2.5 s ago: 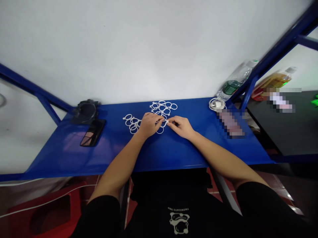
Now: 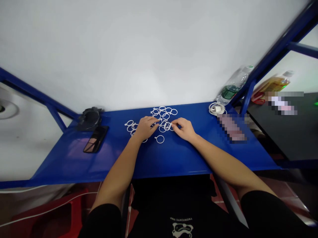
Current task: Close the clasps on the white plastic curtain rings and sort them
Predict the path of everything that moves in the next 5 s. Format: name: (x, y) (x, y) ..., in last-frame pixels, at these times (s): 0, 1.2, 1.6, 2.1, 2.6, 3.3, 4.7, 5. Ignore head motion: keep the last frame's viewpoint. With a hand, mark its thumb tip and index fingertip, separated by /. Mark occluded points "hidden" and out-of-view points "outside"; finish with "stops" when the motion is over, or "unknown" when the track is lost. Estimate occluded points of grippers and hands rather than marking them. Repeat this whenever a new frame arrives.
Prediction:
white plastic curtain ring: (167, 126) (168, 129) (168, 131) (166, 136) stops
left hand: (159, 124)/(160, 123) (167, 127)/(168, 128) (166, 128)/(165, 130) (161, 126)/(162, 126) (160, 126)/(161, 126) (161, 124)/(163, 123) (168, 127)/(169, 128) (169, 127)/(171, 126)
right hand: (172, 124)/(170, 125) (170, 127)/(167, 127) (168, 127)/(167, 129) (167, 133)/(163, 129) (168, 130)/(165, 128) (172, 125)/(169, 120) (168, 129)/(169, 127) (170, 127)/(171, 126)

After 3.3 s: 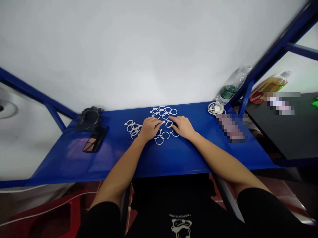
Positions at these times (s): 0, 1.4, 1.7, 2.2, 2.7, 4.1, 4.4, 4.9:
white plastic curtain ring: (168, 124) (169, 127) (169, 126) (171, 128) (173, 135) stops
left hand: (161, 124)/(163, 123) (167, 126)/(168, 127) (169, 127)/(170, 126) (165, 124)/(167, 124) (162, 125)/(161, 122) (168, 124)/(167, 126) (161, 127)/(162, 128) (160, 123)/(160, 122)
right hand: (171, 125)/(169, 120) (167, 128)/(168, 126) (170, 126)/(170, 126) (169, 123)/(170, 124) (170, 124)/(170, 124) (170, 125)/(168, 126) (173, 119)/(170, 113) (175, 120)/(175, 115)

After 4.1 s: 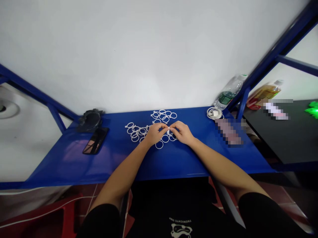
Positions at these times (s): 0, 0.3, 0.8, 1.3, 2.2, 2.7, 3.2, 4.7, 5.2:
white plastic curtain ring: (173, 115) (173, 115) (177, 120) (167, 131) hidden hidden hidden hidden hidden
left hand: (168, 127)/(167, 129) (162, 130)/(162, 130) (160, 125)/(161, 125) (166, 128)/(166, 129) (155, 123)/(156, 120) (155, 125)/(155, 125) (161, 125)/(161, 124) (163, 128)/(163, 128) (158, 127)/(161, 128)
right hand: (170, 128)/(168, 129) (173, 122)/(170, 117) (175, 123)/(175, 118) (168, 130)/(165, 128) (168, 130)/(167, 131) (169, 130)/(168, 128) (168, 128)/(167, 121) (166, 128)/(164, 120) (171, 127)/(169, 126)

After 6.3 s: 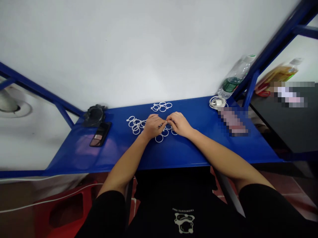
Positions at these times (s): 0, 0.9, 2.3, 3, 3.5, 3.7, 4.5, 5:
white plastic curtain ring: hidden hidden hidden hidden hidden (169, 118) (168, 125) (170, 127)
white plastic curtain ring: hidden hidden hidden (169, 108) (180, 110) (181, 111) (182, 114) (182, 114)
left hand: (166, 122)/(165, 124) (161, 119)/(162, 120) (155, 115)/(156, 117) (156, 115)/(157, 118) (161, 118)/(162, 117) (164, 119)/(166, 113) (166, 123)/(168, 123) (168, 124)/(169, 126)
right hand: (168, 121)/(166, 122) (173, 114)/(170, 114) (165, 118)/(163, 116) (170, 112)/(168, 110) (181, 113)/(181, 114) (173, 122)/(172, 121) (169, 128)/(167, 123) (171, 123)/(169, 124)

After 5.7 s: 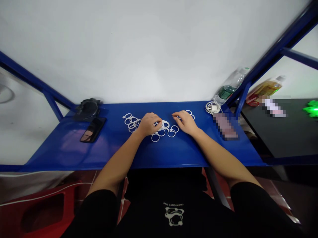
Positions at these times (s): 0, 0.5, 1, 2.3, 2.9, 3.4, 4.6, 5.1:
white plastic curtain ring: (180, 116) (179, 116) (168, 125) (167, 125) hidden hidden hidden hidden
white plastic curtain ring: (188, 113) (188, 113) (188, 113) (188, 113) (188, 113) (185, 119) hidden (185, 118)
white plastic curtain ring: (192, 117) (192, 117) (192, 117) (192, 117) (192, 117) hidden (169, 126) (160, 119)
left hand: (161, 121)/(161, 123) (159, 119)/(158, 121) (166, 123)/(169, 123) (167, 124)/(167, 126) (157, 119)/(156, 120) (158, 120)/(157, 122) (168, 124)/(167, 126) (158, 117)/(158, 116)
right hand: (174, 118)/(171, 116) (177, 116)/(178, 115) (168, 123)/(168, 124) (169, 123)/(168, 125) (191, 111)/(185, 110) (188, 115)/(184, 112) (168, 124)/(168, 125) (186, 114)/(184, 111)

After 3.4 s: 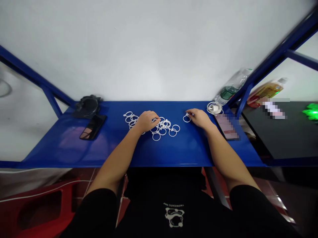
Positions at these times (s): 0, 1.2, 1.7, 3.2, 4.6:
white plastic curtain ring: (187, 118) hidden (187, 118) (170, 123) hidden
white plastic curtain ring: hidden (171, 125) (162, 117) hidden hidden
left hand: (160, 119)/(159, 121) (170, 123)/(169, 125) (160, 116)/(160, 115) (170, 123)/(170, 123) (156, 111)/(156, 109)
right hand: (189, 114)/(185, 112) (170, 123)/(170, 124) (187, 113)/(185, 110) (171, 122)/(169, 119) unknown

